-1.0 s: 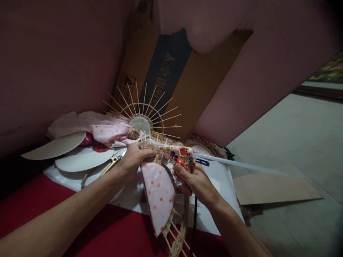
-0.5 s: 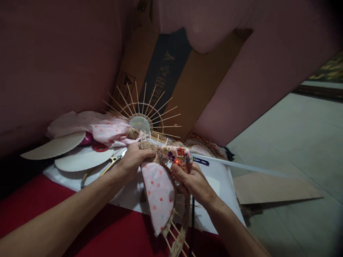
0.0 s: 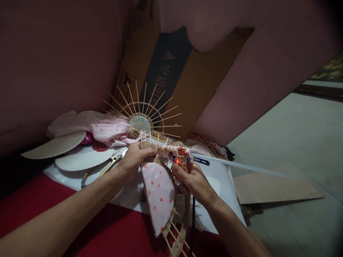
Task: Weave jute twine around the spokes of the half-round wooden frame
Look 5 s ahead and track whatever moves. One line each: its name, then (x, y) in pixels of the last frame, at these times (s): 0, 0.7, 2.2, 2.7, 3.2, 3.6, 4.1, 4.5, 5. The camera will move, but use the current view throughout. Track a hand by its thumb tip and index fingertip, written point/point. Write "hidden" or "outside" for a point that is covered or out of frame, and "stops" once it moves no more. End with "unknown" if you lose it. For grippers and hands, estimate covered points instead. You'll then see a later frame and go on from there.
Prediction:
half-round spoked frame with pink dotted fabric: (163, 191) (163, 192) (162, 191) (153, 168) (150, 166) (159, 186) (161, 188) (162, 192) (163, 195)
floral-patterned hot glue gun: (177, 154) (178, 155) (189, 150) (229, 180) (219, 200) (223, 196) stops
jute twine: hidden hidden hidden (186, 180) (186, 180) (163, 143) (162, 144) (163, 145) (165, 147)
left hand: (160, 152)/(157, 150) (158, 152)/(156, 149) (158, 152)/(156, 150) (142, 134)/(139, 132) (142, 134)/(141, 132) (154, 144)/(151, 144) (159, 147)/(157, 146) (161, 151)/(159, 149) (163, 152)/(162, 149)
right hand: (171, 164)/(175, 179) (172, 164)/(171, 176) (184, 157)/(179, 163) (221, 185)/(219, 187) (222, 199)/(223, 188) (165, 152)/(162, 143) (161, 150)/(163, 144) (163, 150)/(165, 146) (165, 152)/(167, 149)

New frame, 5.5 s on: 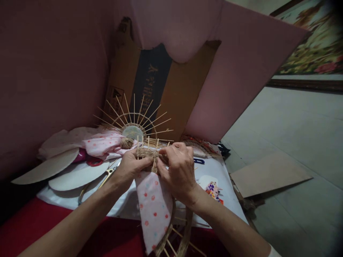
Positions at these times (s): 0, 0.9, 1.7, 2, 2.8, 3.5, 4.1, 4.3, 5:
left hand: (156, 159)/(156, 156) (152, 160)/(152, 160) (156, 158)/(155, 155) (157, 158)/(155, 153) (158, 156)/(157, 153) stops

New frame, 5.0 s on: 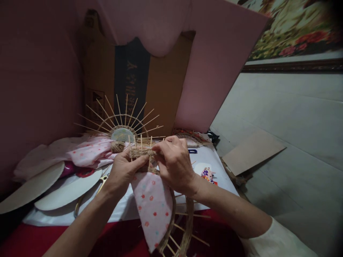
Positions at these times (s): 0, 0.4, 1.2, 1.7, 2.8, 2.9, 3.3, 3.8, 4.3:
half-round spoked frame with pink dotted fabric: (159, 201) (160, 201) (159, 202) (160, 203) (153, 205) stops
jute twine: (153, 149) (156, 147) (154, 150) (162, 143) (164, 156) (165, 156) (163, 155) (165, 151) (163, 150)
right hand: (156, 156)/(154, 151) (159, 146)/(156, 148) (154, 157)/(154, 151) (167, 140)/(164, 139) (164, 157)/(169, 160) (164, 157)/(169, 160) (164, 153)/(167, 159) (169, 147)/(163, 158) (162, 144)/(163, 157)

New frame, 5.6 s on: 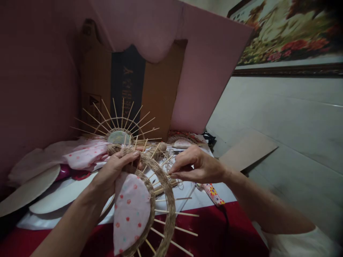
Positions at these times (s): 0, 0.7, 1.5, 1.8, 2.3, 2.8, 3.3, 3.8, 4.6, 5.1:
half-round spoked frame with pink dotted fabric: (142, 204) (140, 202) (139, 199) (140, 197) (139, 197) (138, 196) (139, 191) (140, 189) (138, 189) (135, 180)
jute twine: (169, 173) (172, 168) (179, 167) (170, 180) (178, 179) (171, 177) (180, 177) (175, 180) (174, 179) (182, 176)
left hand: (140, 153)/(141, 154) (135, 151)/(138, 147) (137, 150)/(138, 146) (136, 151)/(136, 146) (134, 150)/(135, 142) (132, 151)/(133, 141) (133, 149)/(133, 142) (130, 147)/(129, 142) (124, 146)/(125, 140) (119, 146)/(120, 139)
right hand: (173, 177)/(171, 178) (173, 168)/(173, 172) (182, 167)/(184, 171) (176, 185)/(174, 189) (181, 180)/(180, 183) (171, 180)/(174, 183) (183, 179)/(183, 183) (180, 186)/(180, 188) (175, 184)/(173, 185) (188, 182)/(182, 181)

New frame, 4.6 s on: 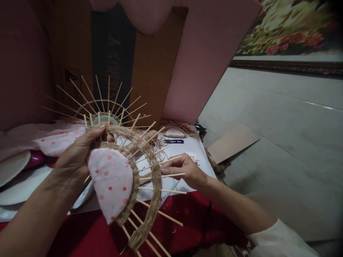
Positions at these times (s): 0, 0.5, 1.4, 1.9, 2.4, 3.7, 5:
half-round spoked frame with pink dotted fabric: (123, 177) (120, 169) (119, 168) (119, 167) (119, 161) hidden (89, 123)
jute twine: (161, 167) (170, 164) (167, 175) (162, 170) (162, 174) (160, 167) (144, 156)
left hand: (107, 132)/(108, 126) (101, 131)/(102, 123) (102, 130)/(104, 124) (103, 128)/(106, 123) (99, 128)/(101, 124) unknown
right hand: (162, 172)/(160, 174) (175, 170)/(169, 169) (169, 180)/(165, 178) (163, 172)/(162, 175) (162, 176)/(159, 177) (147, 187)/(156, 177) (146, 165)/(142, 163)

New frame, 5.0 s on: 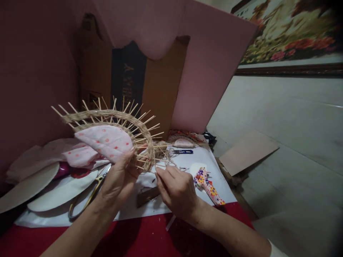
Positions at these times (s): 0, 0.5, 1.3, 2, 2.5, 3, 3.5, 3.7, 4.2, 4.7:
jute twine: (157, 167) (163, 170) (159, 174) (156, 173) (148, 178) (162, 163) (161, 165) (163, 167) (162, 160) (169, 156)
left hand: (137, 150)/(140, 145) (135, 150)/(140, 142) (134, 148)/(137, 144) (133, 147)/(140, 143) (128, 144)/(131, 142) (132, 145)/(141, 143) (132, 146)/(135, 143) (134, 147)/(138, 143) (138, 148)/(143, 146) (134, 147)/(137, 142)
right hand: (159, 176)/(155, 174) (167, 174)/(164, 181) (151, 179)/(150, 178) (163, 183)/(155, 179) (152, 189)/(146, 186) (162, 163)/(161, 168) (162, 165)/(162, 171) (165, 167)/(166, 174) (166, 161)/(166, 164) (169, 158)/(168, 160)

